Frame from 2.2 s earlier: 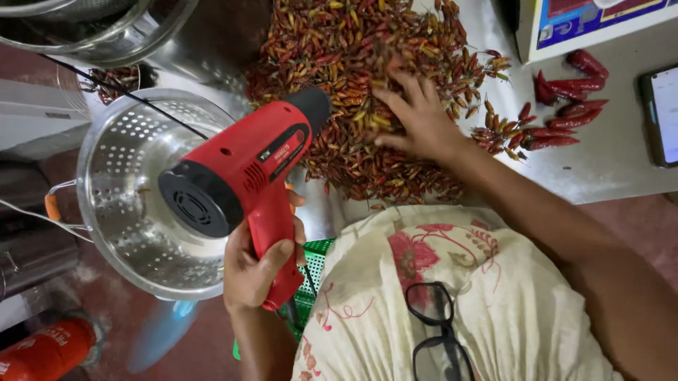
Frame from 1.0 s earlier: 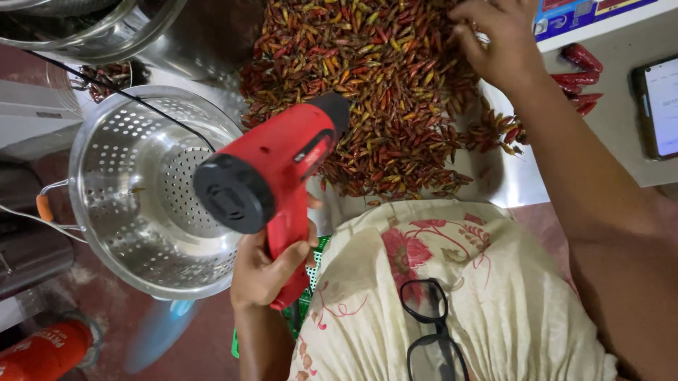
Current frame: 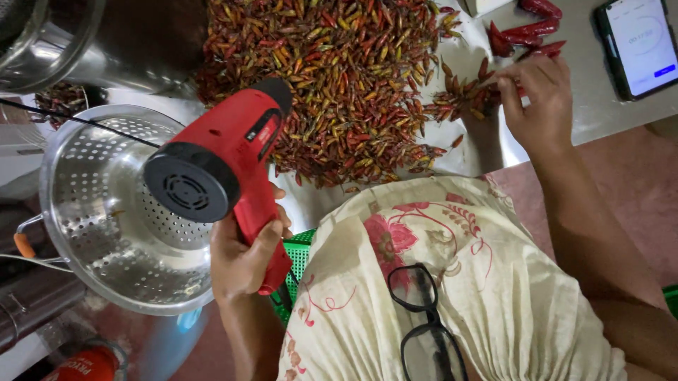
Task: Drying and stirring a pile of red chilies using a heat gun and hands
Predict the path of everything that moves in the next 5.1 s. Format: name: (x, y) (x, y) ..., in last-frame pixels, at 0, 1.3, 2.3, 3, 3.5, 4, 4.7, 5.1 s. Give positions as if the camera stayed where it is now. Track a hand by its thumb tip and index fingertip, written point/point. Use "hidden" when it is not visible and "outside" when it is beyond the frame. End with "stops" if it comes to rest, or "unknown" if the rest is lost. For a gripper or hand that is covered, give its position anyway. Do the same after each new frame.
red heat gun: (225, 155) (235, 136) (230, 140) (214, 144) (217, 146) (217, 155) (222, 169) (268, 166)
pile of small red chilies: (323, 79) (323, 79) (323, 79) (322, 65) (312, 71) (315, 76) (310, 82) (314, 87)
left hand: (277, 221)/(272, 195) (286, 206)/(280, 183) (283, 211)/(274, 181) (273, 210)/(258, 178) (274, 215)/(260, 179) (269, 224)/(265, 193) (265, 241)/(272, 215) (298, 238)/(306, 204)
right hand: (503, 75)/(501, 79) (530, 104)/(535, 91) (471, 121)/(481, 103) (403, 68)/(424, 14) (348, 135)/(347, 65) (366, 68)/(365, 33) (364, 65)/(350, 36) (420, 67)/(414, 47)

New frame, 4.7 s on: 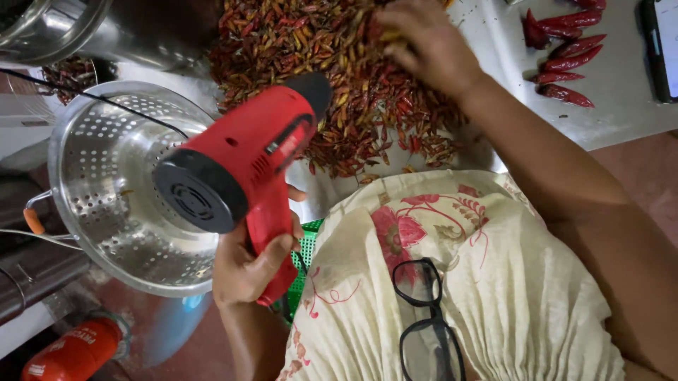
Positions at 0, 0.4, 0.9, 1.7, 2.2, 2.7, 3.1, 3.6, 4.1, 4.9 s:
red heat gun: (245, 157) (291, 155) (347, 140) (359, 140) (360, 135) (359, 135) (359, 131) (360, 137) (337, 124) (340, 150)
pile of small red chilies: (334, 66) (340, 72) (357, 63) (357, 63) (357, 63) (357, 63) (357, 63) (357, 63) (357, 63) (348, 70)
left hand: (287, 234)/(293, 206) (319, 232)/(328, 196) (354, 214)/(358, 178) (364, 211)/(369, 176) (368, 207)/(370, 171) (371, 208)/(372, 173) (369, 203)/(376, 175) (365, 209)/(373, 180) (351, 199)/(362, 169) (349, 222)/(360, 190)
right hand: (390, 50)/(379, 17) (451, 55)/(448, 33) (478, 92)/(475, 83) (477, 94)/(472, 87) (479, 97)/(478, 91) (482, 100)/(478, 94) (481, 99)/(479, 93) (478, 100)/(473, 95) (470, 100)/(471, 89) (447, 86)/(444, 69)

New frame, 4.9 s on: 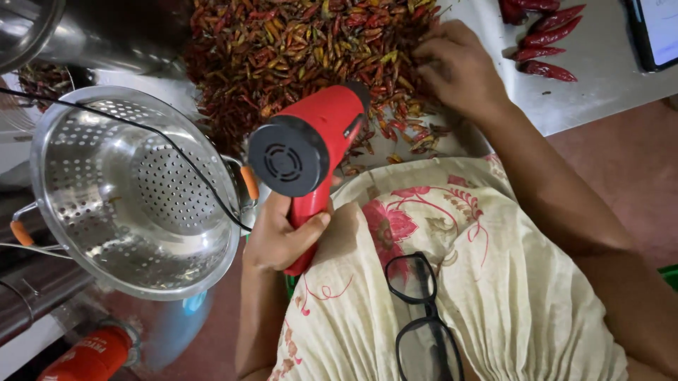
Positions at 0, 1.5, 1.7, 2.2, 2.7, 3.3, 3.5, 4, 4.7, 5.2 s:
red heat gun: (310, 141) (324, 238) (309, 269) (298, 276) (309, 243) (327, 205) (310, 211) (297, 202) (322, 167) (345, 156)
pile of small red chilies: (315, 58) (348, 108) (359, 113) (350, 109) (329, 93) (309, 66) (291, 52) (297, 41) (303, 40) (312, 45)
left hand: (325, 213)/(335, 180) (385, 288)/(382, 284) (383, 303)/(385, 301) (371, 310)/(373, 304) (369, 284)/(365, 278) (383, 269)/(315, 224) (372, 270)/(297, 225) (360, 256)/(331, 230) (373, 238)/(345, 204) (386, 234)/(356, 194)
right hand: (422, 69)/(417, 52) (395, 120)/(380, 111) (438, 186)/(404, 188) (402, 202)/(377, 215) (358, 138)/(335, 115) (444, 93)/(430, 65) (433, 93)/(421, 65) (417, 103)/(401, 84) (363, 69)/(343, 20) (414, 35)/(402, 6)

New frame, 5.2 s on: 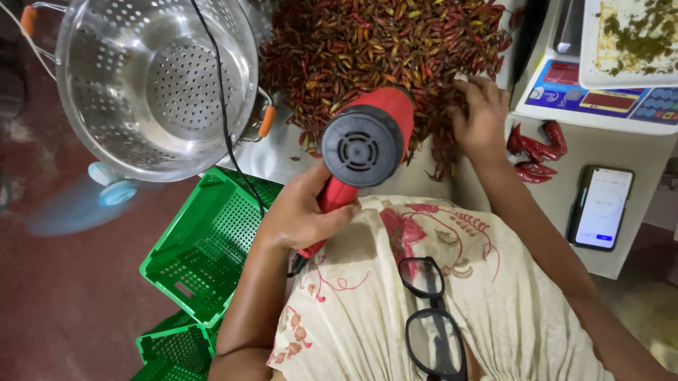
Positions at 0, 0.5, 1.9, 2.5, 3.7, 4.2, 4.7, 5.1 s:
red heat gun: (366, 138) (356, 138) (319, 78) (349, 4) (262, 63) (245, 74) (224, 59) (211, 48)
pile of small red chilies: (387, 58) (387, 65) (394, 72) (393, 71) (391, 91) (386, 93) (386, 89) (384, 85)
left hand: (355, 211)/(353, 170) (346, 209)/(340, 159) (320, 146)/(322, 94) (344, 59)/(360, 11) (280, 142)/(277, 99) (261, 151)/(260, 113) (247, 136)/(243, 101) (240, 126)/(233, 91)
right hand: (450, 108)/(455, 83) (438, 132)/(453, 94) (419, 80)/(431, 46) (438, 38)/(447, 28) (420, 74)/(431, 43) (367, 74)/(361, 38) (411, 35)/(410, 35) (351, 62)/(344, 31)

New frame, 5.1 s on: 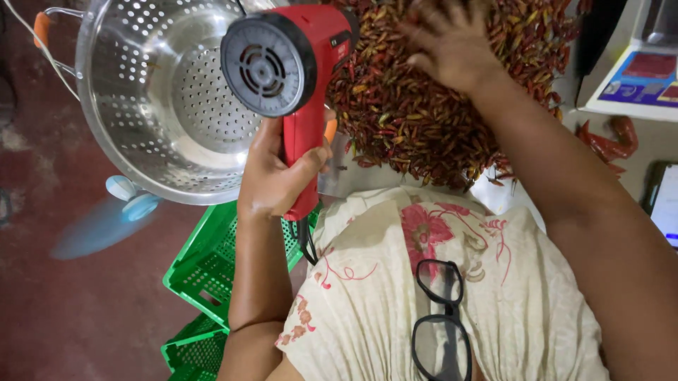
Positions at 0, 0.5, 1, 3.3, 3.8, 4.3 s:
red heat gun: (291, 64) (283, 54) (306, 64) (327, 44) (328, 50) (341, 48)
pile of small red chilies: (445, 85) (447, 65) (445, 68) (443, 77) (443, 72) hidden
left hand: (324, 151)/(312, 111) (317, 137)/(304, 100) (331, 143)/(324, 111) (342, 124)/(344, 118) (341, 128)/(343, 120) (349, 126)/(352, 111)
right hand: (408, 61)/(400, 26) (383, 57)/(382, 17) outside outside outside unknown

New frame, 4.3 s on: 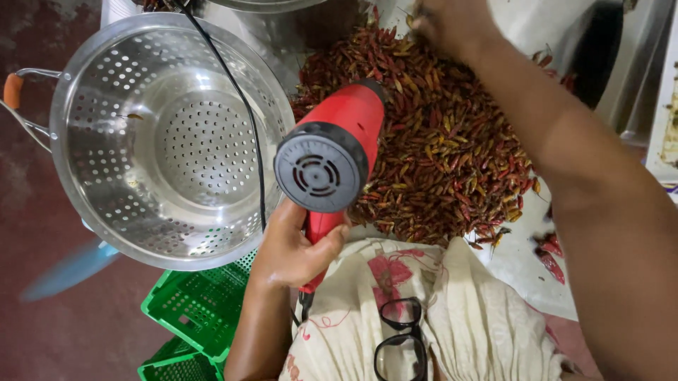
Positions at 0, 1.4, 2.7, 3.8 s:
red heat gun: (333, 148) (318, 171) (323, 172) (296, 163)
pile of small red chilies: hidden (431, 152) (431, 141) (416, 147)
left hand: (338, 226)/(341, 210) (332, 265)/(339, 223) (330, 260)/(346, 230) (317, 249)/(322, 222)

